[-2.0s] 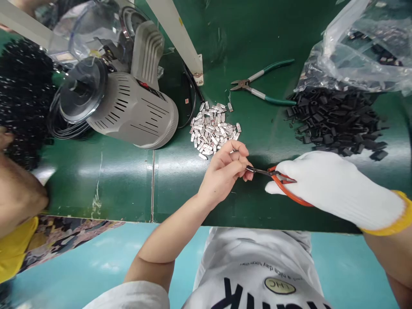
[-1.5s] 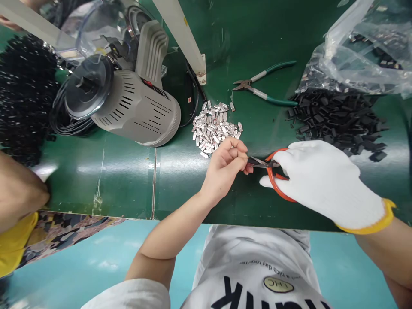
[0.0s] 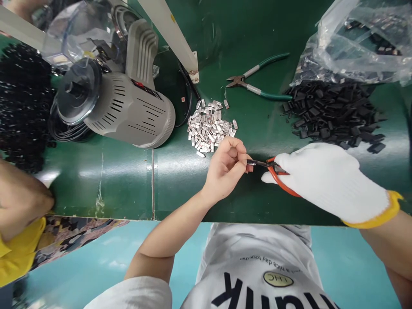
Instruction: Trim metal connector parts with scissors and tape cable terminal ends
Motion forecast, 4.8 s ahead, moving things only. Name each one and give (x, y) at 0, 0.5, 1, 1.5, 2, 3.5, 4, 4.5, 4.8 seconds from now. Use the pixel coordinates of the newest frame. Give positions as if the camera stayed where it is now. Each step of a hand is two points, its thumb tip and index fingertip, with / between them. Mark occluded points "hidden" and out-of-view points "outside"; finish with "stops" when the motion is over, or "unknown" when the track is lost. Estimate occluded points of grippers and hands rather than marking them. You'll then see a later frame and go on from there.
orange-handled scissors: (272, 168) (271, 160) (276, 169) (266, 160) (265, 160) (272, 164) (284, 170) (285, 174) (286, 164)
small metal connector shell: (250, 162) (248, 155) (249, 157) (242, 153) (242, 151) (246, 152) (249, 156) (245, 156) (255, 138)
left hand: (251, 159)/(242, 155) (245, 152)/(247, 160) (244, 156)/(252, 155) (238, 151)/(242, 163) (238, 149)/(243, 160) (240, 152)/(244, 161) (240, 159)/(248, 158) (235, 161)/(238, 162) (216, 131)/(222, 149)
right hand: (272, 173)/(297, 174) (273, 162)/(296, 171) (264, 179)/(294, 187) (260, 167)/(285, 168) (261, 167)/(284, 166) (261, 174)/(287, 172) (275, 186)/(296, 200) (275, 183)/(286, 208) (278, 172)/(290, 199)

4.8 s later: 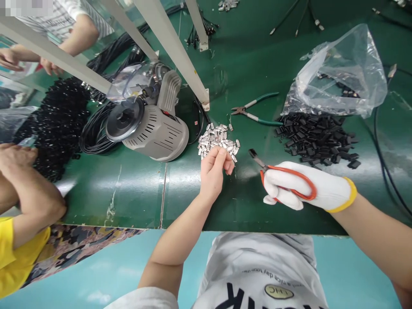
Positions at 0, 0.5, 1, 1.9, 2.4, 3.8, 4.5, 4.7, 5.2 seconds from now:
orange-handled scissors: (274, 171) (292, 149) (289, 146) (276, 151) (256, 183) (262, 138) (272, 138) (267, 141) (267, 141)
small metal connector shell: (252, 153) hidden hidden (285, 121) hidden hidden hidden hidden hidden
black cable with metal plugs: (396, 197) (396, 197) (396, 197) (396, 197) (396, 197) (396, 197) outside outside outside
left hand: (225, 148)/(228, 161) (223, 142)/(224, 156) (225, 147)/(225, 155) (305, 99)/(295, 111) (270, 121)/(271, 119) (295, 135)/(286, 141) (307, 182)/(304, 168) (339, 214)/(337, 204) (380, 258)/outside
right hand: (268, 176)/(278, 197) (308, 128)/(288, 147) (302, 135)/(287, 142) (316, 144)/(296, 158) (270, 205)/(265, 198) (341, 183)/(327, 158) outside outside outside

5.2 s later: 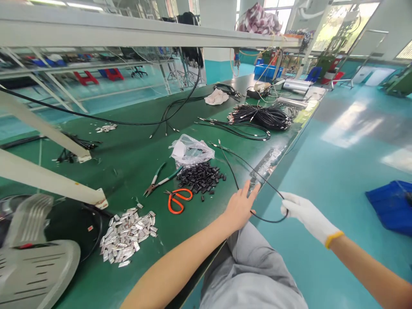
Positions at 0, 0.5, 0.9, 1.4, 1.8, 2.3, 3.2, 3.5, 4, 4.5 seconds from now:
black cable with metal plugs: (285, 216) (283, 244) (292, 240) (292, 272) (293, 271) (298, 268) (364, 285) outside hidden hidden
left hand: (252, 212)/(260, 187) (273, 223)/(272, 222) (280, 231)/(293, 224) (263, 168)/(260, 162) (270, 174)/(270, 174) (263, 167)/(265, 165) (337, 177)/(328, 179) outside unknown
right hand: (284, 201)/(279, 196) (279, 203)/(269, 209) (275, 194)/(268, 194) (278, 205)/(272, 209) (277, 209)/(273, 216) (281, 209)/(277, 218) (326, 225)/(312, 227) outside unknown

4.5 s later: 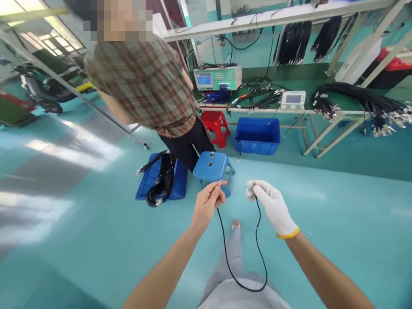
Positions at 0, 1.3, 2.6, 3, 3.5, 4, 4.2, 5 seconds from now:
black cable with metal plugs: (254, 290) (217, 69) (205, 63) (203, 72) (205, 98) (207, 103) (207, 104) (206, 107)
left hand: (219, 185)/(225, 183) (210, 64)/(210, 68) (194, 63)/(197, 67) (193, 70)/(195, 74) (199, 94)/(201, 98) (200, 99)/(202, 101) stops
right hand: (255, 185)/(248, 184) (217, 66)/(216, 70) (194, 57)/(197, 63) (199, 66)/(198, 71) (206, 92)/(206, 96) (208, 101)/(208, 103) (209, 102)/(209, 104) (209, 106)/(209, 107)

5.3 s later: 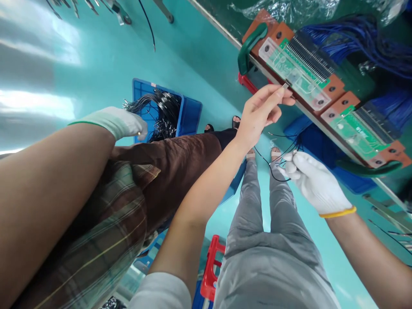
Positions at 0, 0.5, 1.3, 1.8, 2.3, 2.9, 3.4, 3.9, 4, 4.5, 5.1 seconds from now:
black cable with metal plugs: (274, 179) (272, 178) (271, 182) (270, 182) (268, 179) (291, 176) (299, 173) (307, 170) (307, 168) (307, 169) (314, 170)
left hand: (283, 89)/(290, 96) (281, 90)/(289, 96) (283, 92)/(289, 98) (282, 89)/(287, 98) (285, 84)/(289, 98) (314, 72)/(301, 94) (322, 74)/(307, 100) (323, 76)/(311, 99) (322, 77)/(311, 100) (324, 74)/(315, 99) (328, 74)/(316, 98)
right hand: (297, 156)/(291, 158) (293, 158)/(287, 160) (291, 162)/(286, 163) (290, 163)/(287, 165) (289, 161)/(287, 162) (341, 152)/(327, 150) (356, 153)/(340, 151) (363, 153)/(347, 151) (365, 151)/(346, 150) (367, 151)/(348, 150) (367, 153)/(351, 151)

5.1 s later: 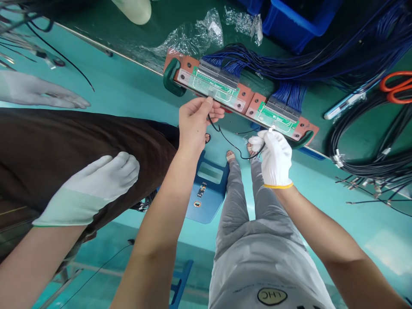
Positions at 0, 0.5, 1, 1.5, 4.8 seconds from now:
black cable with metal plugs: (241, 156) (240, 156) (241, 157) (238, 161) (266, 167)
left hand: (216, 91)/(220, 106) (214, 92)/(220, 108) (211, 93)/(220, 109) (211, 99)/(219, 109) (243, 139)/(238, 133)
right hand: (269, 134)/(262, 135) (268, 134)/(262, 136) (269, 134)/(263, 137) (268, 132)/(264, 135) (337, 152)/(311, 140)

